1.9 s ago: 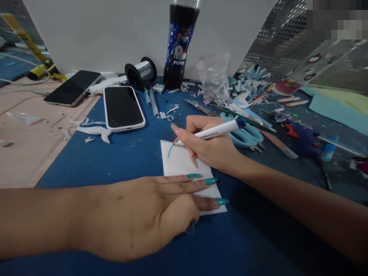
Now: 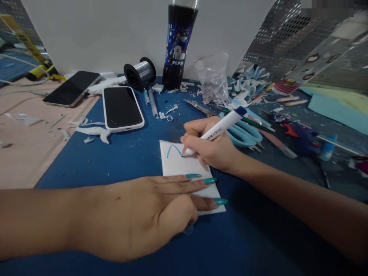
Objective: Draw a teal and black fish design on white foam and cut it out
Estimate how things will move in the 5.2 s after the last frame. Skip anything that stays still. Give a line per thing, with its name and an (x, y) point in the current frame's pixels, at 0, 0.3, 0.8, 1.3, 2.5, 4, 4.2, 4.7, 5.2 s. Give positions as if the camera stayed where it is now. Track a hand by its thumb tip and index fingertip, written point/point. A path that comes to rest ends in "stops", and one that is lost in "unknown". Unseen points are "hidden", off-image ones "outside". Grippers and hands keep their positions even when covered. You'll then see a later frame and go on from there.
white acrylic marker with dark blue end: (214, 132) (218, 129) (208, 133) (207, 134) (204, 140) (210, 132) stops
left hand: (193, 207)/(202, 216) (196, 212)/(205, 219) (198, 204)/(212, 206) (199, 205)/(214, 206) (201, 200)/(217, 209) (198, 204)/(214, 208) (199, 212)/(217, 207) (201, 201)/(214, 208) (200, 202)/(213, 207)
right hand: (183, 140)/(209, 146) (168, 128)/(196, 143) (165, 129)/(197, 145) (166, 130)/(195, 146) (161, 142)/(196, 152) (175, 130)/(204, 142) (179, 132)/(206, 140) (180, 137)/(209, 140) (181, 139)/(211, 141)

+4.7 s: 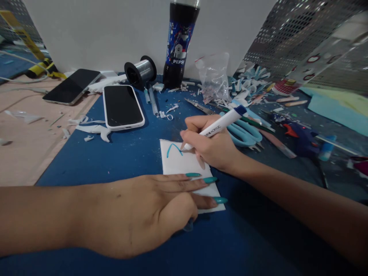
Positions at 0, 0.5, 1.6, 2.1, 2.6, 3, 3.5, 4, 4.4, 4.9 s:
white acrylic marker with dark blue end: (214, 130) (214, 130) (209, 130) (212, 129) (214, 129) (213, 129) (209, 131) (208, 132) (206, 134) (204, 137)
left hand: (201, 200)/(214, 207) (200, 200)/(213, 206) (203, 202)/(217, 206) (198, 203)/(213, 207) (199, 198)/(214, 204) (197, 203)/(213, 207) (195, 210)/(213, 207) (197, 209)/(209, 206) (199, 203)/(214, 205) (198, 205)/(211, 207)
right hand: (181, 136)/(210, 139) (182, 138)/(211, 140) (173, 126)/(203, 140) (181, 133)/(208, 137) (182, 137)/(211, 141) (181, 138)/(210, 141) (174, 123)/(199, 144) (173, 125)/(202, 141) (169, 128)/(200, 144) (165, 134)/(197, 146)

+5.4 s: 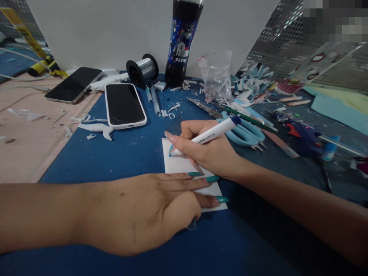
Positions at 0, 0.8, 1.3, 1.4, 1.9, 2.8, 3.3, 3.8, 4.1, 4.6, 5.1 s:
white acrylic marker with dark blue end: (206, 137) (207, 138) (210, 136) (211, 135) (216, 132) (208, 138) (208, 137) (212, 134) (214, 132) (225, 128) (212, 136)
left hand: (199, 205)/(214, 207) (202, 199)/(216, 206) (201, 197)/(216, 205) (199, 198)/(214, 204) (204, 205)/(218, 205) (201, 207)/(216, 207) (201, 205)/(216, 207) (199, 208)/(213, 209) (204, 212)/(215, 206) (201, 200)/(215, 208) (199, 205)/(209, 216)
right hand: (164, 137)/(197, 147) (169, 137)/(203, 146) (172, 137)/(204, 146) (173, 138)/(206, 146) (184, 139)/(212, 142) (159, 143)/(196, 148) (168, 140)/(203, 145) (176, 141)/(208, 143) (183, 142)/(213, 143) (184, 129)/(218, 138) (177, 129)/(203, 142)

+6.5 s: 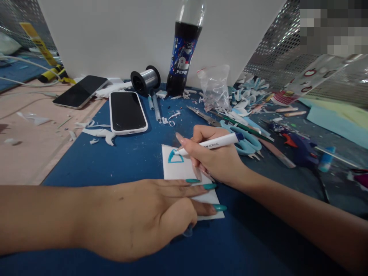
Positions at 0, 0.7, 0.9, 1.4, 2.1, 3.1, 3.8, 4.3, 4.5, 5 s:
white acrylic marker with dark blue end: (209, 145) (209, 146) (209, 146) (210, 149) (213, 146) (216, 147) (218, 144) (215, 144) (214, 144) (212, 143)
left hand: (196, 210)/(208, 226) (200, 209)/(215, 215) (199, 203)/(215, 213) (202, 206)/(215, 214) (203, 201)/(218, 212) (197, 207)/(214, 213) (197, 208)/(213, 214) (199, 209)/(213, 213) stops
right hand: (172, 139)/(201, 154) (171, 143)/(202, 155) (174, 141)/(204, 155) (171, 148)/(204, 157) (176, 142)/(207, 153) (187, 144)/(216, 154) (183, 142)/(214, 152) (180, 142)/(208, 152) (178, 141)/(206, 151) (176, 140)/(205, 151)

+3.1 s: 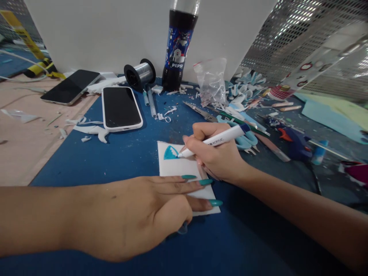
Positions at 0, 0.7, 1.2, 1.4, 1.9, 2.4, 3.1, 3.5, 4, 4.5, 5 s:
white acrylic marker with dark blue end: (212, 143) (214, 139) (212, 139) (210, 139) (209, 138) (208, 137) (210, 135) (212, 130) (206, 131) stops
left hand: (193, 203)/(211, 208) (192, 204)/(209, 209) (194, 206)/(210, 208) (194, 207)/(211, 210) (195, 205)/(211, 209) (198, 207)/(212, 208) (190, 214)/(208, 209) (193, 208)/(207, 209) (191, 213)/(206, 210) (191, 207)/(207, 208) (193, 211)/(213, 205)
right hand: (183, 140)/(213, 149) (180, 138)/(210, 147) (176, 137)/(204, 147) (174, 137)/(202, 147) (172, 136)/(201, 147) (171, 133)/(200, 144) (179, 135)/(204, 144) (173, 117)/(195, 134) (163, 133)/(194, 143) (162, 134)/(193, 143) (166, 134)/(195, 145)

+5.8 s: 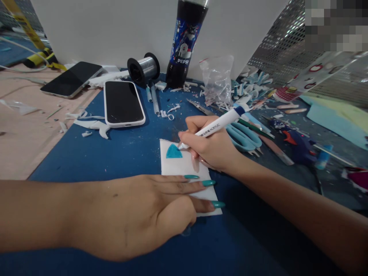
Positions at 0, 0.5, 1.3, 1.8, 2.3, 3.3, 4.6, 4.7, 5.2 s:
white acrylic marker with dark blue end: (212, 128) (210, 130) (222, 128) (211, 134) (209, 135) (206, 139) (204, 142) (204, 142) (208, 139)
left hand: (196, 214)/(209, 209) (199, 216)/(209, 210) (193, 208)/(203, 210) (194, 213)/(205, 212) (197, 209)/(210, 210) (190, 224)/(203, 217) (190, 230)/(191, 227) (189, 228)/(190, 222) (190, 224)/(193, 230)
right hand: (177, 137)/(204, 141) (167, 131)/(201, 141) (173, 121)/(200, 137) (177, 124)/(198, 143) (174, 126)/(197, 146) (162, 132)/(197, 149) (164, 138)/(195, 153) (164, 138)/(195, 153) (169, 134)/(199, 149)

